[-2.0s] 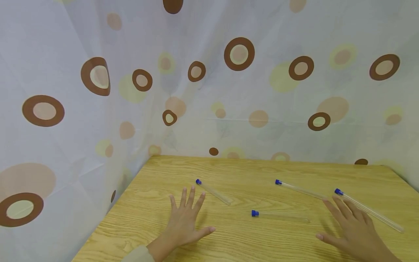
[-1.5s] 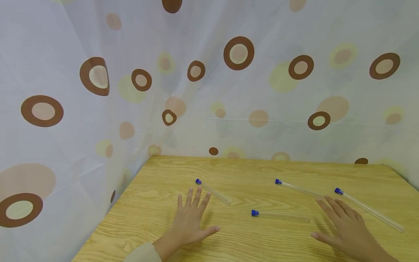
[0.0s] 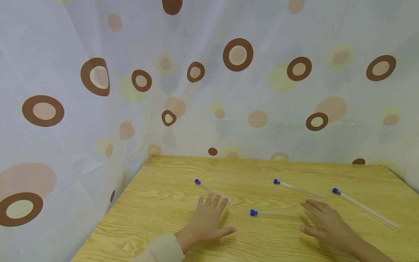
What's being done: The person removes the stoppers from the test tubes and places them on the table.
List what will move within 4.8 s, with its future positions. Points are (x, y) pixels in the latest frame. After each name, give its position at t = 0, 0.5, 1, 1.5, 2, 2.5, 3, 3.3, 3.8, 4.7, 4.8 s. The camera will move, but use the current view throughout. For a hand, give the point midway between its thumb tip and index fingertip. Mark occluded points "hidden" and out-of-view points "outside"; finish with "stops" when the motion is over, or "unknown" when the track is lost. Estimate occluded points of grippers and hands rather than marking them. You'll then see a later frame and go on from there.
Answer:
left hand: (236, 210) (241, 210) (248, 211) (254, 211) (255, 209) (255, 212) (255, 213) (254, 212) stops
right hand: (300, 212) (296, 213) (292, 213) (286, 212) (287, 215) stops

